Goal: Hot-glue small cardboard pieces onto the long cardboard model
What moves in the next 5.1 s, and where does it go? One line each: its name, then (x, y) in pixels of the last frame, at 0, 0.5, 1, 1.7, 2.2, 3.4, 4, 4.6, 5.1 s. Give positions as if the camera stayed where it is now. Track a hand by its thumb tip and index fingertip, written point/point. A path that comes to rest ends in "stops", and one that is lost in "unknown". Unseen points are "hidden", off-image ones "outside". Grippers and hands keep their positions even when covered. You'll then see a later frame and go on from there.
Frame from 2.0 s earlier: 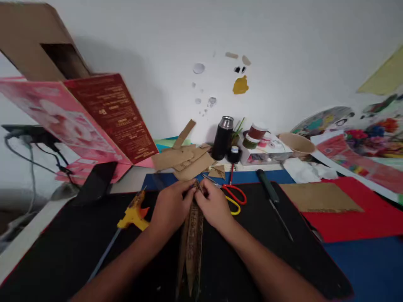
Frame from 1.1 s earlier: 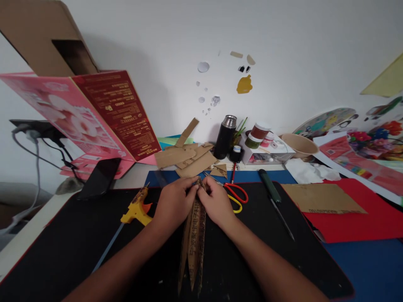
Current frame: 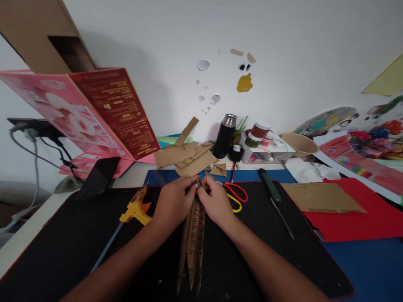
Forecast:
long pointed cardboard model: (194, 232) (194, 231) (193, 232) (193, 232) (193, 232) (192, 231) (194, 230) (196, 224) (194, 208)
right hand: (198, 186)/(203, 192) (198, 186)/(204, 192) (198, 187)/(203, 192) (197, 187)/(202, 192) (197, 187)/(202, 192) (196, 187)/(202, 192) (199, 186)/(203, 191) (201, 180)/(205, 187) (198, 176)/(196, 181)

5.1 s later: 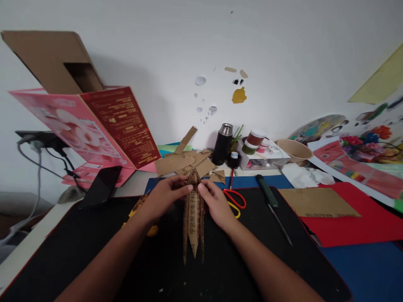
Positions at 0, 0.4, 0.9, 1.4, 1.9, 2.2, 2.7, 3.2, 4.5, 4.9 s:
long pointed cardboard model: (194, 215) (195, 214) (194, 210) (194, 209) (192, 209) (192, 212) (192, 212) (193, 212) (177, 206) (185, 194)
left hand: (196, 186)/(194, 181) (193, 186)/(191, 181) (194, 183)/(191, 178) (194, 184)/(192, 183) (193, 184)/(191, 183) (192, 186)/(190, 181) (194, 186)/(190, 178) (199, 187)/(193, 180) (182, 183)/(184, 181) (168, 160)/(180, 166)
right hand: (197, 184)/(195, 189) (197, 183)/(194, 190) (197, 183)/(193, 192) (195, 184)/(191, 193) (195, 184)/(192, 195) (198, 182)/(195, 186) (198, 181)/(197, 184) (199, 183)/(197, 185) (185, 202)/(181, 208) (190, 191)/(192, 201)

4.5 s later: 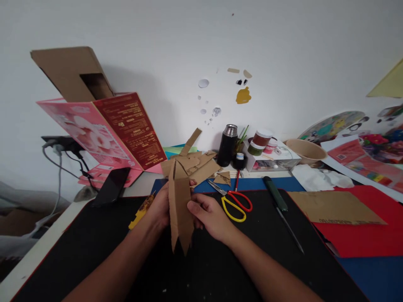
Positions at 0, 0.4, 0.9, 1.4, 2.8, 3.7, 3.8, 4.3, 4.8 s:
long pointed cardboard model: (180, 206) (188, 195) (185, 195) (184, 212) (184, 216) (179, 211) (165, 202) (135, 188) (84, 178)
left hand: (185, 183)/(188, 182) (171, 161)/(184, 167) (191, 176)/(191, 171) (195, 180)/(196, 180) (199, 184)/(197, 185) (192, 179)/(190, 180) (174, 166)/(178, 172) (129, 147)/(138, 147) (57, 134)/(76, 124)
right hand: (187, 202)/(185, 209) (193, 191)/(196, 202) (185, 201)/(193, 209) (208, 180)/(206, 197) (202, 185)/(203, 197) (202, 183)/(201, 195) (203, 182)/(198, 192) (157, 229)/(161, 222) (141, 242)/(149, 218)

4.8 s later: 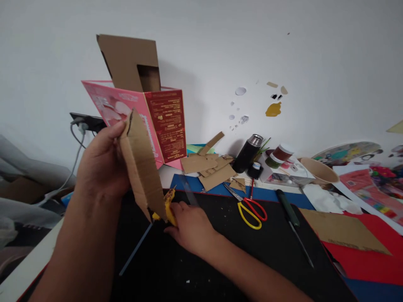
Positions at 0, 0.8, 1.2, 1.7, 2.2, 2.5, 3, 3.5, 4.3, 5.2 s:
long pointed cardboard model: (142, 166) (164, 177) (173, 182) (190, 201) (193, 204) (193, 204) (191, 200) stops
yellow hot glue gun: (166, 208) (202, 188) (232, 181) (247, 187) (249, 192) (247, 190) (242, 183) (245, 186) (238, 197) (239, 195)
right hand: (164, 232)/(171, 210) (205, 192)/(204, 188) (237, 185)/(231, 189) (244, 189)/(230, 191) (245, 195)/(230, 205) (247, 192)/(227, 198) (237, 183)/(221, 192) (238, 188)/(229, 201) (227, 199)/(223, 214) (227, 197)/(229, 216)

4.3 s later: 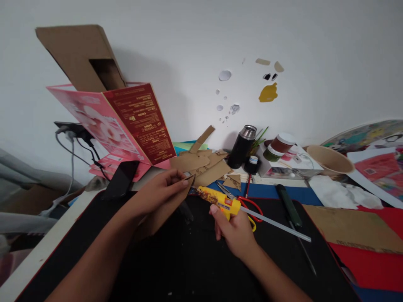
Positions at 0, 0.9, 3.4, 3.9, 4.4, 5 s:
long pointed cardboard model: (165, 210) (167, 210) (175, 208) (174, 208) (173, 204) (175, 217)
yellow hot glue gun: (223, 203) (223, 201) (222, 201) (223, 201) (221, 203) (233, 197)
left hand: (191, 181)/(187, 186) (194, 183)/(189, 187) (197, 181)/(191, 184) (196, 182)/(190, 184) (194, 176)/(189, 177) (189, 167)/(200, 175)
right hand: (211, 205)/(210, 220) (212, 203)/(215, 222) (211, 203)/(209, 216) (212, 202)/(209, 213) (211, 205)/(213, 224) (223, 197)/(214, 206)

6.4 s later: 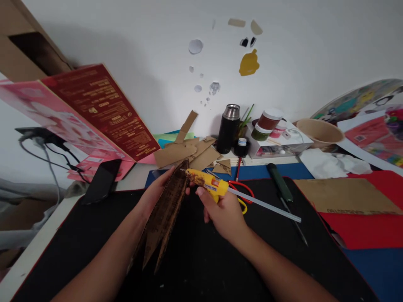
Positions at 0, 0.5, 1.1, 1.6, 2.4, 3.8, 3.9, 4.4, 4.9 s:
long pointed cardboard model: (165, 214) (161, 219) (163, 221) (160, 222) (160, 222) (160, 221) (161, 222) stops
right hand: (197, 188)/(192, 195) (198, 188)/(196, 192) (199, 188)/(196, 188) (200, 188)/(197, 186) (200, 187)/(198, 187) (199, 190)/(193, 186) (199, 190)/(193, 185) (200, 188)/(197, 186) (201, 187)/(198, 186)

